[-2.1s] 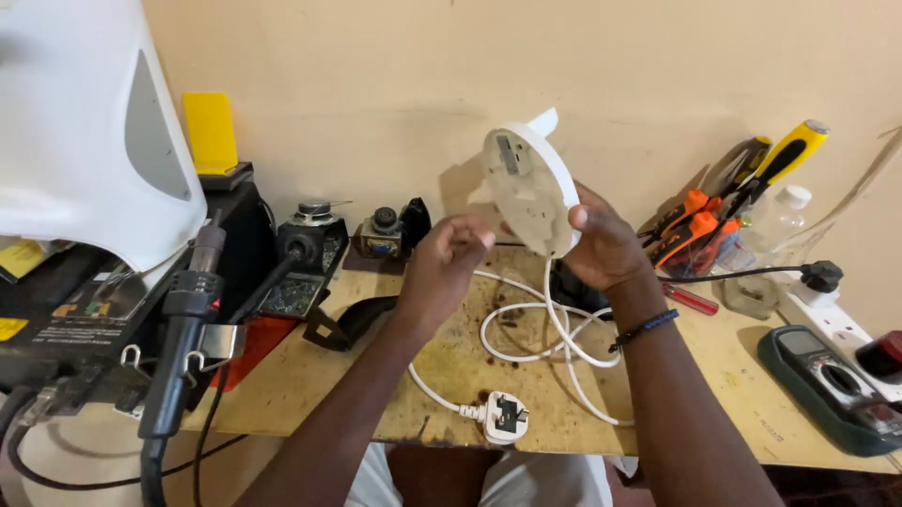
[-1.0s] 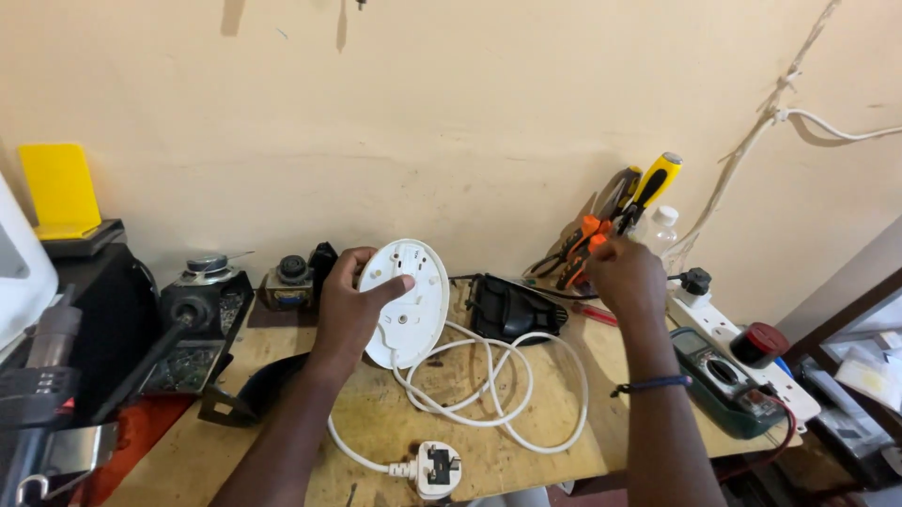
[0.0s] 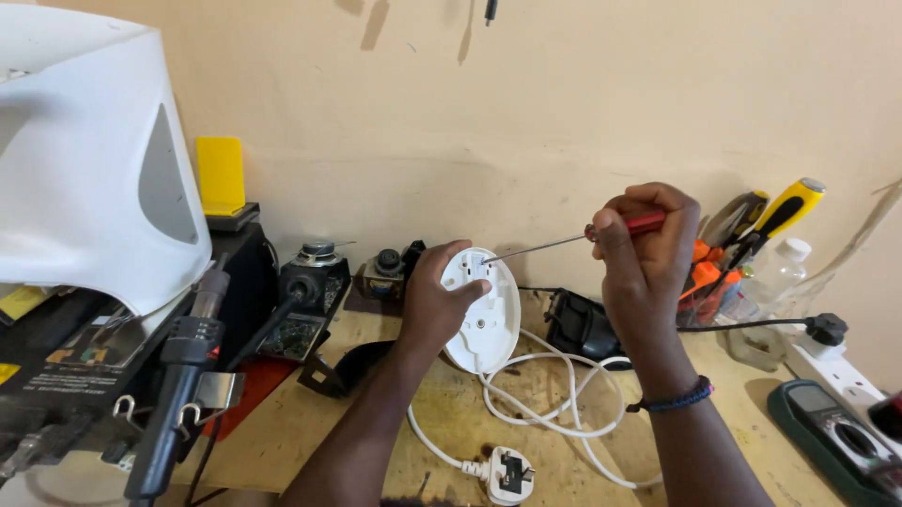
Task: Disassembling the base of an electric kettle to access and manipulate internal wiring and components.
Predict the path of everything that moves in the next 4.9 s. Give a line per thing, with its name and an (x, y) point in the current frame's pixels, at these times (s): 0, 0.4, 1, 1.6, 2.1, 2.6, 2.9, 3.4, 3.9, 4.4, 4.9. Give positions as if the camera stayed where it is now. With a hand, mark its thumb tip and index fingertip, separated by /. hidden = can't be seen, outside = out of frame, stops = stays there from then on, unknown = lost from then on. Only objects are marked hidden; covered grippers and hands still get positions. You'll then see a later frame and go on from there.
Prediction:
red-handled screwdriver: (589, 234) (555, 239) (530, 225) (535, 228) (535, 226) (539, 226) (536, 223) (538, 226) (544, 223) (570, 225) (565, 226)
right hand: (604, 210)/(635, 189) (578, 219)/(603, 199) (543, 176)/(560, 195) (572, 189)/(566, 194) (575, 204)/(566, 189) (576, 228)/(568, 195) (574, 221)/(562, 198) (548, 226)/(564, 199) (562, 207)/(572, 201) (585, 205)/(591, 195) (580, 209)/(584, 202)

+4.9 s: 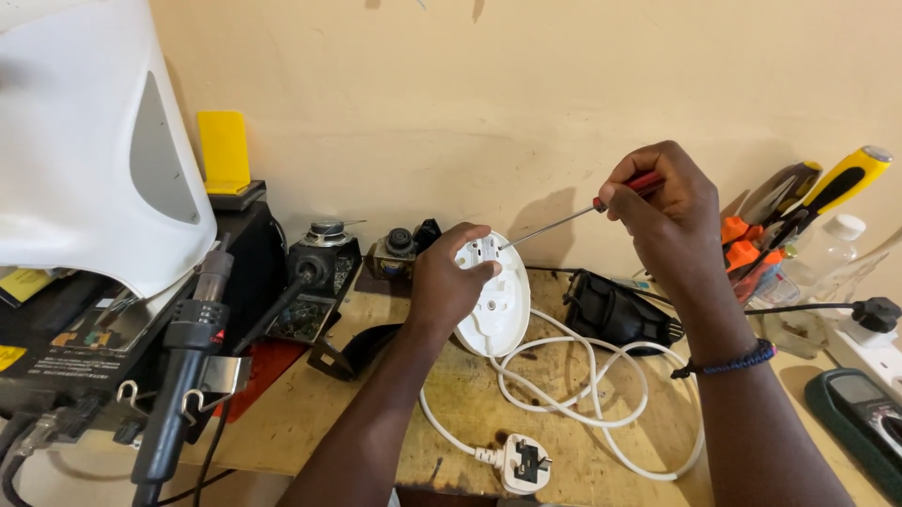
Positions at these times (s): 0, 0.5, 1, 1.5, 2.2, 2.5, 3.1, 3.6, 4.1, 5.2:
left hand: (495, 266)/(486, 230) (498, 266)/(485, 227) (496, 265)/(482, 223) (498, 267)/(482, 222) (500, 273)/(485, 224) (499, 273)/(486, 225) (497, 272)/(481, 226) (468, 245)/(475, 218) (464, 243)/(471, 216) (497, 255)/(478, 223)
right hand: (608, 186)/(613, 177) (606, 185)/(613, 177) (601, 200)/(610, 194) (622, 178)/(604, 174) (621, 179)/(617, 175) (608, 167)/(624, 162) (613, 165)/(613, 179) (621, 171)/(615, 184) (627, 174)/(619, 167) (617, 185)/(629, 175)

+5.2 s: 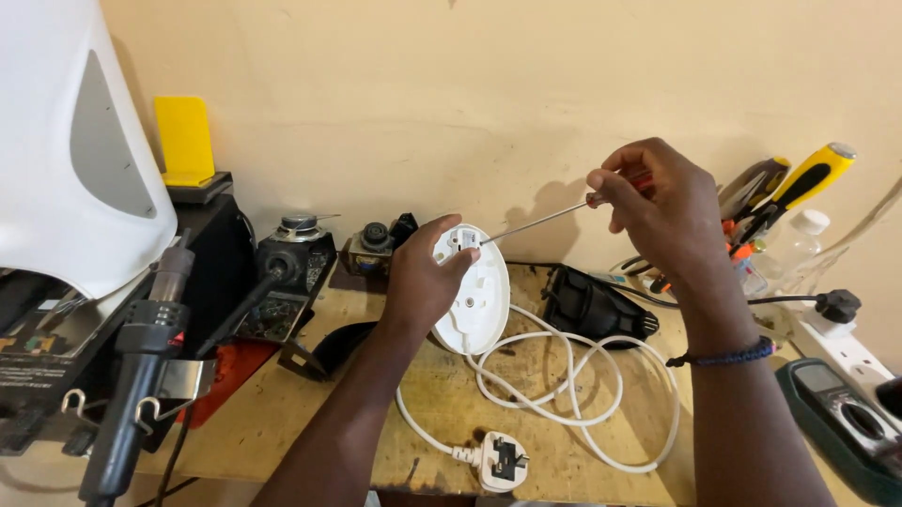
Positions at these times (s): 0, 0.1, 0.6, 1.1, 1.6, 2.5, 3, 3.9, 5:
red-handled screwdriver: (589, 201) (589, 199) (673, 218) (659, 298) (660, 310) stops
left hand: (474, 251)/(455, 218) (474, 250)/(455, 219) (483, 259)/(466, 223) (488, 274)/(478, 229) (487, 268)/(472, 229) (461, 239)/(464, 221) (467, 241)/(467, 221) (445, 246)/(464, 222) (467, 229)/(486, 214)
right hand: (594, 180)/(605, 170) (597, 181)/(606, 168) (682, 202)/(692, 203) (664, 303)/(662, 296) (505, 267)/(504, 254) (450, 329)/(476, 255) (463, 333)/(476, 255) (454, 324)/(475, 254) (456, 254)/(485, 251)

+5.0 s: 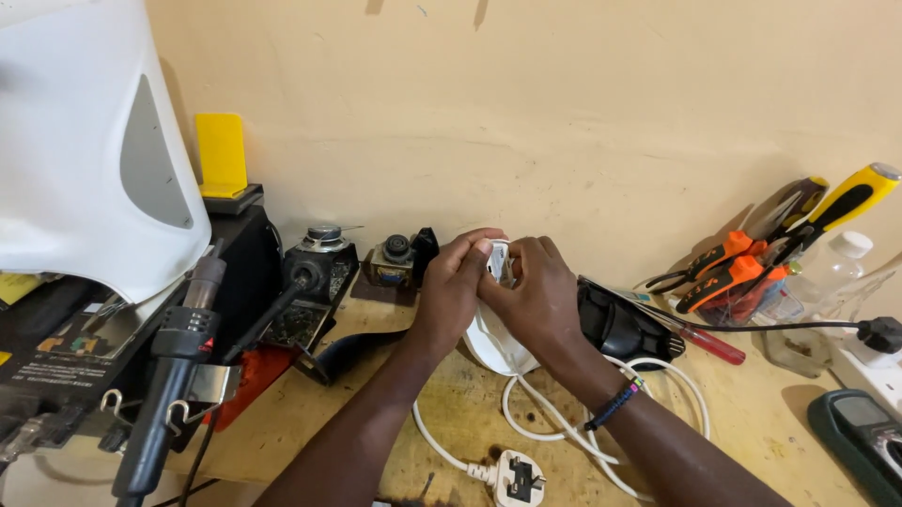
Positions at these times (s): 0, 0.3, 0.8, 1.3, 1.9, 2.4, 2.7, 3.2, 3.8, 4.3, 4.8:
white plastic wiring cover: (492, 301) (491, 301) (492, 303) (500, 307) (503, 301) (501, 304) (512, 306) stops
left hand: (487, 242)/(506, 227) (480, 238)/(502, 229) (480, 235)/(504, 231) (482, 237)/(505, 236) (487, 237)/(504, 235) (497, 251)/(508, 234) (521, 321)/(496, 242) (515, 349)/(499, 251) (508, 338)/(496, 248) (509, 338)/(499, 247) (505, 331)/(500, 245)
right hand: (475, 267)/(505, 264) (480, 271)/(505, 261) (483, 273)/(506, 260) (481, 275)/(509, 260) (489, 288)/(512, 250) (486, 268)/(515, 257) (495, 266)/(517, 264) (495, 264)/(516, 265) (500, 265)/(521, 274) (497, 267)/(518, 263) (498, 265)/(518, 262)

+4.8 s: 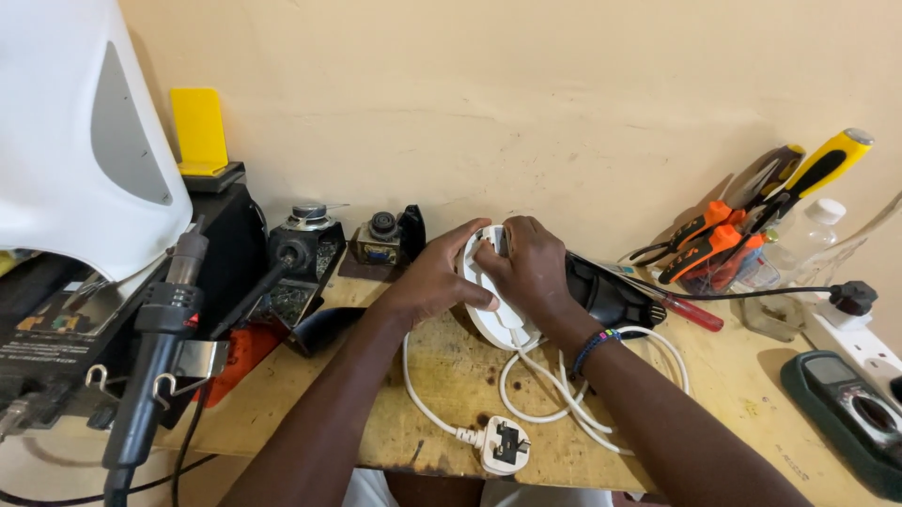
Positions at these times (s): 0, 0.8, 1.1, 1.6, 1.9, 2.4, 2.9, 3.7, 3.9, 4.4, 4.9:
white round kettle base with cord: (500, 289) (524, 311) (509, 301) (498, 301) (502, 301) (500, 304) (504, 297) (499, 311) (498, 319) (501, 324) (483, 288)
white plastic wiring cover: (496, 284) (518, 249) (552, 239) (730, 326) (761, 383) (745, 370) stops
black metal tweezers: hidden hidden hidden hidden hidden hidden hidden hidden (590, 260) (758, 210) (595, 184)
left hand: (489, 304)/(485, 220) (512, 301)/(512, 235) (497, 284)/(497, 232) (482, 286)/(493, 237) (484, 284)/(497, 239) (476, 249)/(495, 232) (493, 226)/(500, 221) (508, 234)/(507, 254) (516, 240)/(512, 262) (516, 244)/(514, 269) (459, 208)/(483, 219)
right hand: (483, 241)/(503, 237) (508, 214)/(526, 218) (525, 208)/(533, 204) (673, 293)/(694, 279) (717, 356)/(722, 345) (539, 268)/(537, 260) (515, 238)/(505, 238) (629, 235)/(622, 231) (600, 263)/(592, 259) (759, 213)/(774, 216) (635, 133)/(641, 143)

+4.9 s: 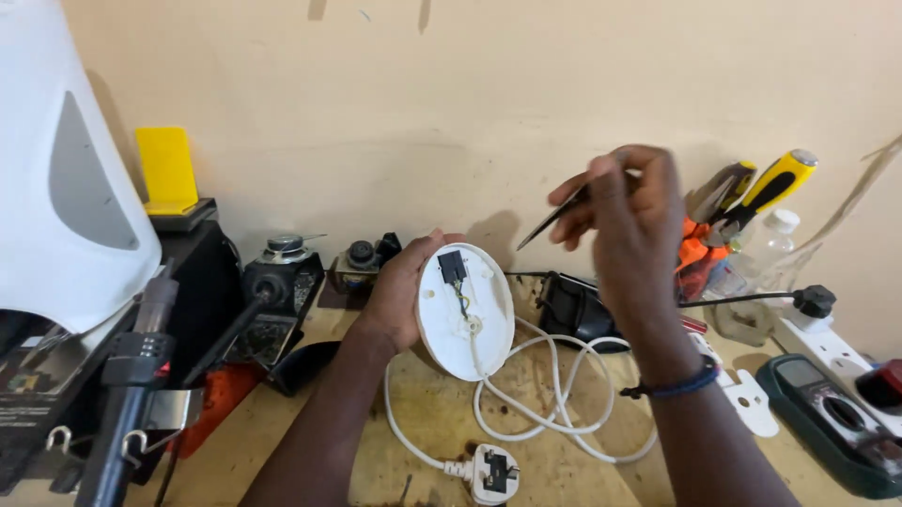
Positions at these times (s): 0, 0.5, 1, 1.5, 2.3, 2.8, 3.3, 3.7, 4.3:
black metal tweezers: (567, 208) (498, 215) (483, 204) (484, 219) (477, 208) (486, 213) (482, 216) (531, 206) (509, 236)
right hand: (600, 160)/(607, 169) (498, 206)/(501, 200) (478, 188)/(468, 192) (480, 215)/(486, 209) (468, 222)/(460, 221) (471, 221)/(467, 222) (465, 224)/(461, 224) (522, 204)/(509, 201) (525, 257)/(506, 217)

